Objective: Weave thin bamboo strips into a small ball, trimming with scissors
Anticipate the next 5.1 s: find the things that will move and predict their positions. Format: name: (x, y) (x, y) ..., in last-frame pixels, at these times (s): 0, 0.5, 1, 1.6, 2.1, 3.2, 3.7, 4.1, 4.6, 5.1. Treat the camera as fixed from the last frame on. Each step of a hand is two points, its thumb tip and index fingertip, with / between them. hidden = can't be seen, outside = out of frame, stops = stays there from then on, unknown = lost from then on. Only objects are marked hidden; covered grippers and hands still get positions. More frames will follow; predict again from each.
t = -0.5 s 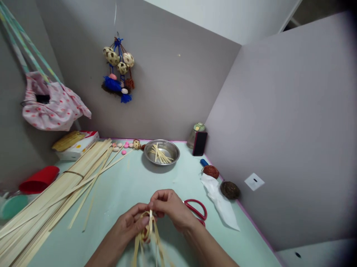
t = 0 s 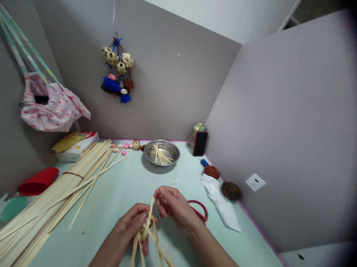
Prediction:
partly woven bamboo strip ball: (147, 226) (149, 226) (135, 210) (138, 213) (136, 211) (137, 213) (136, 212) (137, 213) (138, 215) (138, 217)
left hand: (149, 209)/(156, 212) (153, 241)/(158, 215) (137, 214)/(141, 199) (137, 227)/(144, 200) (133, 217)/(139, 202) (127, 212)/(138, 203) (129, 211)/(137, 205) (128, 212)/(135, 207) (129, 212)/(135, 211) (131, 216)/(133, 217)
right hand: (158, 187)/(155, 199) (152, 199)/(155, 204) (144, 213)/(138, 219) (134, 224)/(144, 224) (141, 220)/(148, 222) (146, 221)/(145, 225) (147, 216)/(139, 225) (146, 216)/(140, 221) (137, 223)/(145, 222) (132, 228)/(145, 222)

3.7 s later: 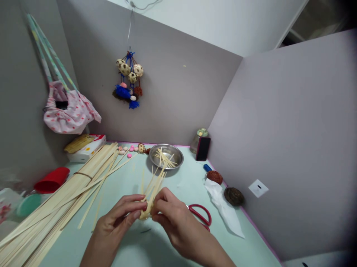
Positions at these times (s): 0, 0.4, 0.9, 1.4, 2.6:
partly woven bamboo strip ball: (146, 211) (147, 212) (148, 215) (148, 216) (147, 203)
left hand: (139, 210)/(146, 205) (138, 212)/(143, 207) (140, 212)/(144, 211) (141, 216)/(143, 216) (146, 205)/(146, 198)
right hand: (156, 215)/(150, 223) (155, 216)/(151, 220) (149, 220)/(156, 220) (145, 225)/(156, 221) (153, 203)/(156, 198)

